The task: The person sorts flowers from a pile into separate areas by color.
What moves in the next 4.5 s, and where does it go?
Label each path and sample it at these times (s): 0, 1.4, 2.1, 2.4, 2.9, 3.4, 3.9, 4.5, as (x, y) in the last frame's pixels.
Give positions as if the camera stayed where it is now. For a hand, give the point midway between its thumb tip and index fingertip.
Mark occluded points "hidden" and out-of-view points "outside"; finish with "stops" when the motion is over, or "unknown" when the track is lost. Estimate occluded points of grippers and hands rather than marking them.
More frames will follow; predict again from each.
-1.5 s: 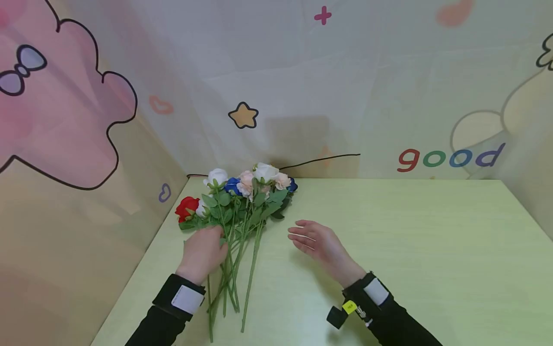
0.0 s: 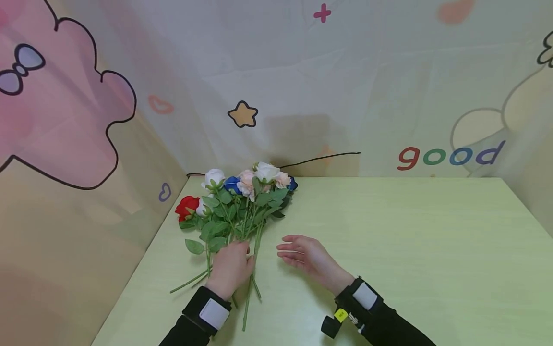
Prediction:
white rose: (234, 229) (271, 197) (328, 189) (343, 201) (350, 206) (353, 208) (378, 207) (445, 213)
left hand: (256, 251) (297, 232) (342, 230) (351, 239) (356, 245) (345, 227) (333, 217) (374, 226)
right hand: (290, 236) (321, 220) (344, 208) (343, 207) (347, 211) (350, 212) (373, 213) (439, 222)

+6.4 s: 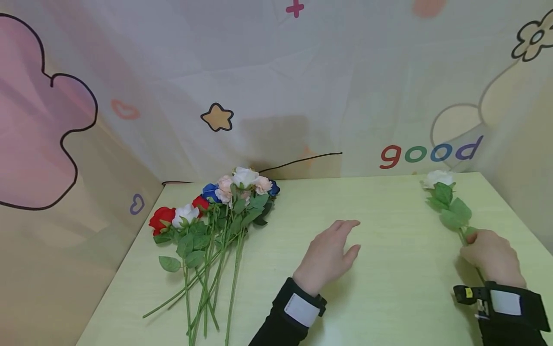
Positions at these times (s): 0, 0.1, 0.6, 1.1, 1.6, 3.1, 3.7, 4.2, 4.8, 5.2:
white rose: (225, 240) (225, 240) (225, 240) (225, 240) (225, 240) (225, 240) (225, 240) (227, 241) (242, 224) (275, 211)
left hand: (357, 229) (356, 229) (344, 231) (324, 233) (301, 237) (209, 269) (220, 260) (232, 263) (248, 250) (282, 238)
right hand: (460, 243) (461, 242) (424, 216) (373, 212) (338, 218) (268, 243) (267, 245) (269, 243) (283, 237) (307, 228)

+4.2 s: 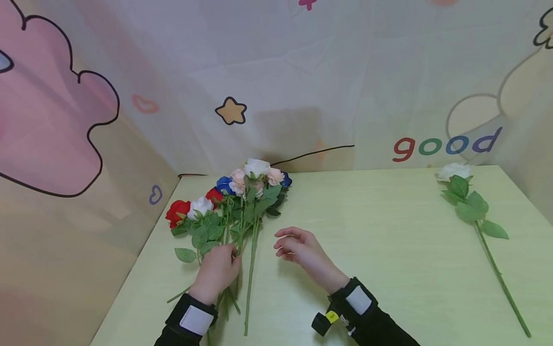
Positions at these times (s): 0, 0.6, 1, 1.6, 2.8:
white rose: (241, 231) (256, 214) (287, 202) (317, 191) (323, 198)
left hand: (246, 252) (261, 240) (294, 229) (326, 216) (327, 219)
right hand: (282, 234) (295, 228) (319, 220) (332, 233) (331, 248)

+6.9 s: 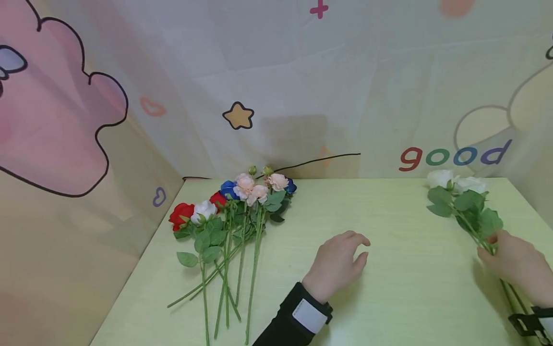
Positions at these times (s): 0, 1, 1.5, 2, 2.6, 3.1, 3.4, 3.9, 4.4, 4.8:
pink flower sprig: (244, 234) (244, 234) (244, 234) (244, 234) (244, 234) (246, 232) (249, 232) (249, 229) (258, 222) (295, 218)
left hand: (365, 244) (313, 240) (270, 246) (247, 252) (246, 260) (254, 247) (258, 252) (259, 252) (272, 253) (304, 259)

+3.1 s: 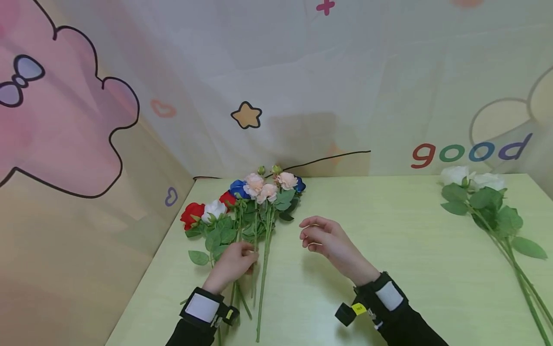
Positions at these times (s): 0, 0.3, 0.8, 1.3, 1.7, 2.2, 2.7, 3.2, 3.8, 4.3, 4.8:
pink flower sprig: (256, 231) (258, 231) (258, 228) (267, 221) (304, 217) (351, 208) (365, 202) (369, 207) (377, 209) (400, 219) (415, 229)
left hand: (263, 246) (268, 251) (268, 250) (281, 252) (314, 258) (359, 259) (373, 255) (373, 259) (364, 249) (340, 231) (338, 231)
right hand: (304, 225) (304, 225) (309, 226) (321, 226) (338, 227) (360, 222) (363, 221) (361, 222) (368, 223) (392, 229) (408, 236)

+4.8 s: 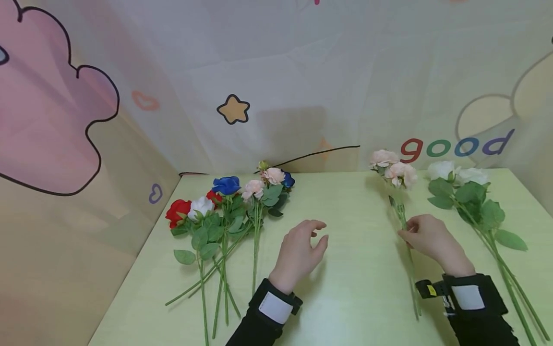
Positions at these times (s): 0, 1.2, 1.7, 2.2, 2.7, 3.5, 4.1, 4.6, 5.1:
pink flower sprig: (404, 224) (407, 236) stops
pink flower sprig: (257, 238) (257, 238) (257, 238) (257, 238) (257, 238) (257, 238) (257, 238) (260, 240) (267, 234)
left hand: (328, 227) (325, 228) (321, 227) (313, 223) (290, 217) (261, 244) (261, 257) (268, 257) (277, 252)
right hand: (396, 231) (405, 237) (406, 237) (389, 219) (351, 212) (307, 217) (295, 227) (300, 225) (307, 222)

